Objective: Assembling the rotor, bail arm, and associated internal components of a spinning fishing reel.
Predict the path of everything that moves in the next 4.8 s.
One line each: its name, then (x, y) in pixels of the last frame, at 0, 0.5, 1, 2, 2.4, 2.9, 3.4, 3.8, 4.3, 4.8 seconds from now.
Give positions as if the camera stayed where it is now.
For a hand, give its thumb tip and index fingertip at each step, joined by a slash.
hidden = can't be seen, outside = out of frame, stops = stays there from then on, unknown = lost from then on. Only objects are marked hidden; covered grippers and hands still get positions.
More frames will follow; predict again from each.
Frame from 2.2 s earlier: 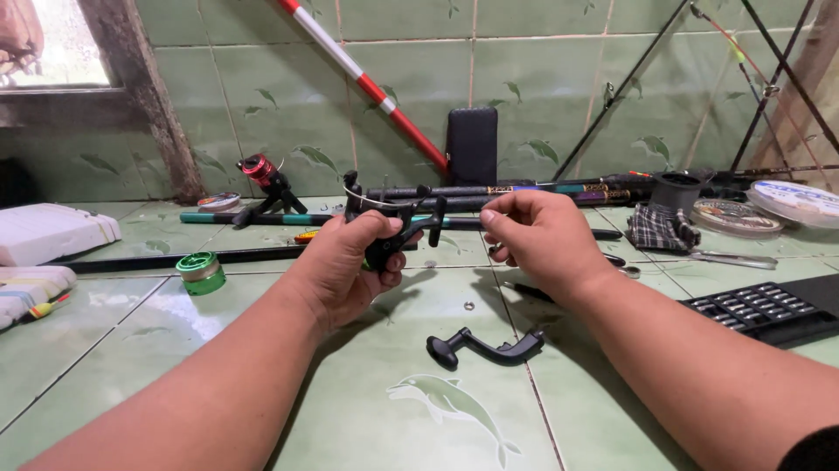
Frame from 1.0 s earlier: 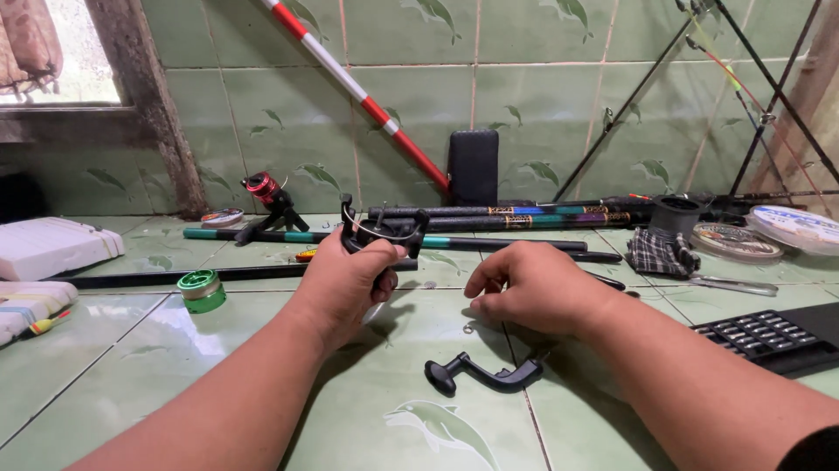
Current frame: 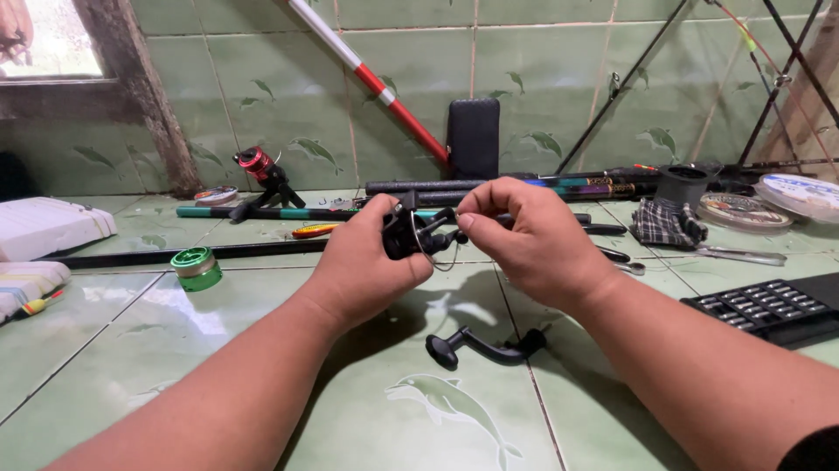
black spinning reel body with rotor and bail: (412, 233) (417, 233) (421, 235) (424, 240) (425, 239) (425, 240) stops
left hand: (426, 258)/(414, 221) (434, 262)/(423, 223) (445, 256)/(430, 227) (448, 271)/(434, 232) (449, 270)/(436, 233) (446, 273)/(434, 233) (445, 275)/(434, 233) (447, 274)/(435, 233) (446, 279)/(435, 237) (451, 280)/(436, 237)
right hand: (468, 226)/(462, 227) (461, 223)/(453, 226) (451, 239)/(444, 227) (456, 246)/(448, 238) (456, 245)/(448, 238) (457, 251)/(446, 235) (456, 255)/(447, 244) stops

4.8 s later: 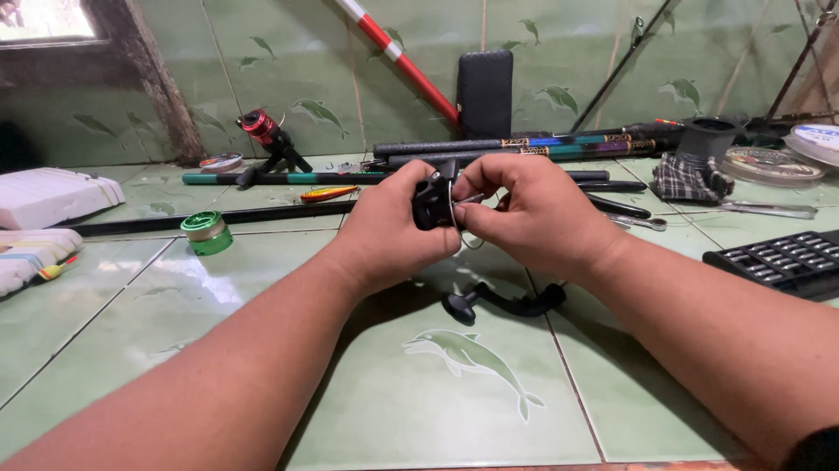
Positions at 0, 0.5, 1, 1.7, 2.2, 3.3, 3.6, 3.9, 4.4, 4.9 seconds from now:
left hand: (461, 236)/(444, 193) (458, 233)/(445, 192) (461, 233)/(443, 191) (460, 229)/(441, 189) stops

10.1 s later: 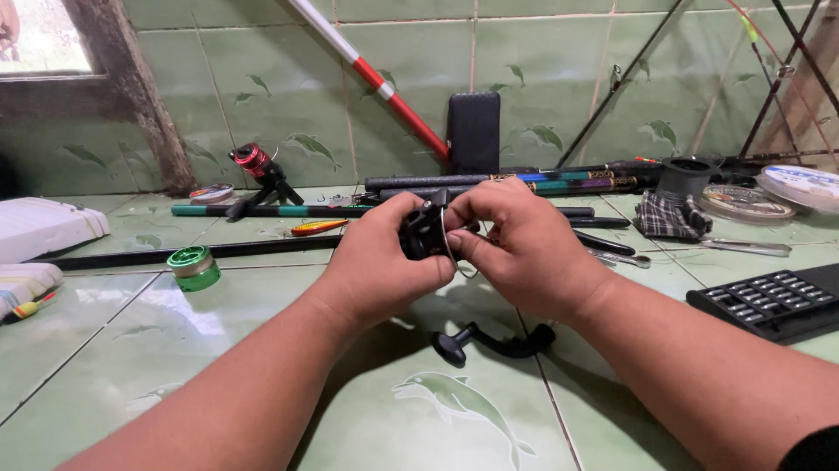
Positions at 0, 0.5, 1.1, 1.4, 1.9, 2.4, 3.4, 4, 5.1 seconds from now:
black spinning reel body with rotor and bail: (425, 230) (435, 235) (433, 228) (433, 232) (435, 238) (433, 259) (387, 242) stops
left hand: (452, 265)/(437, 229) (444, 254)/(438, 225) (448, 240)/(441, 216) (450, 238)/(444, 228) (445, 230)/(440, 228) (442, 220)/(439, 242) (402, 216)/(397, 219) (398, 217)/(390, 224) (412, 216)/(394, 219)
right hand: (457, 235)/(454, 238) (464, 232)/(459, 236) (458, 232)/(454, 238) (454, 229)/(456, 232) (463, 230)/(462, 237) (455, 235)/(460, 238) (530, 222)/(529, 220) (542, 250)/(549, 247) (538, 257)/(545, 254)

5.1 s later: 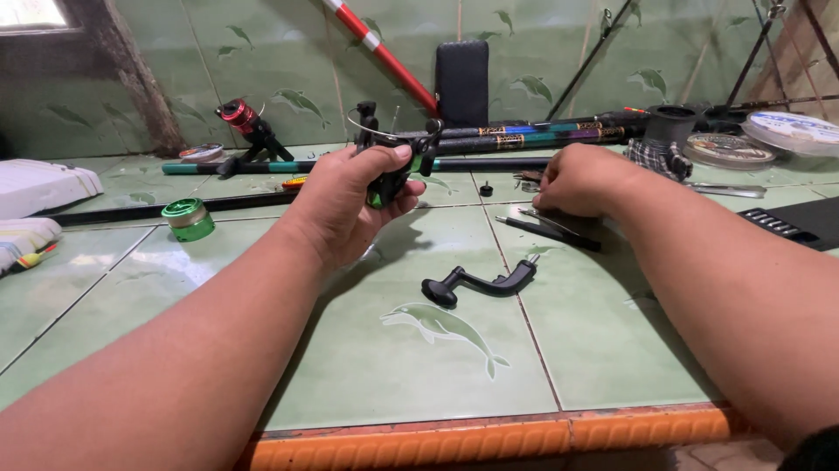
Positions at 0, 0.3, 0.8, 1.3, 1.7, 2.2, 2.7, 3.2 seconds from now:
black spinning reel body with rotor and bail: (391, 170) (381, 166) (388, 163) (382, 157) (405, 166) (449, 134) (424, 141) (439, 124)
small silver wrench: (532, 188) (537, 193) (536, 205) (526, 127) (484, 142) (522, 120) (506, 123) (523, 113)
left hand: (413, 147)/(395, 154) (413, 149)/(387, 154) (410, 140)/(394, 150) (398, 140)/(397, 144) (422, 153)/(438, 144) (381, 128)/(398, 145) (387, 130)/(391, 130) (366, 112)/(410, 123)
right hand: (540, 204)/(547, 202) (551, 192)/(556, 199) (548, 207)/(555, 215) (535, 137)/(537, 132) (465, 164)/(465, 164) (496, 132)/(495, 140) (475, 140)/(475, 142) (491, 124)/(488, 126)

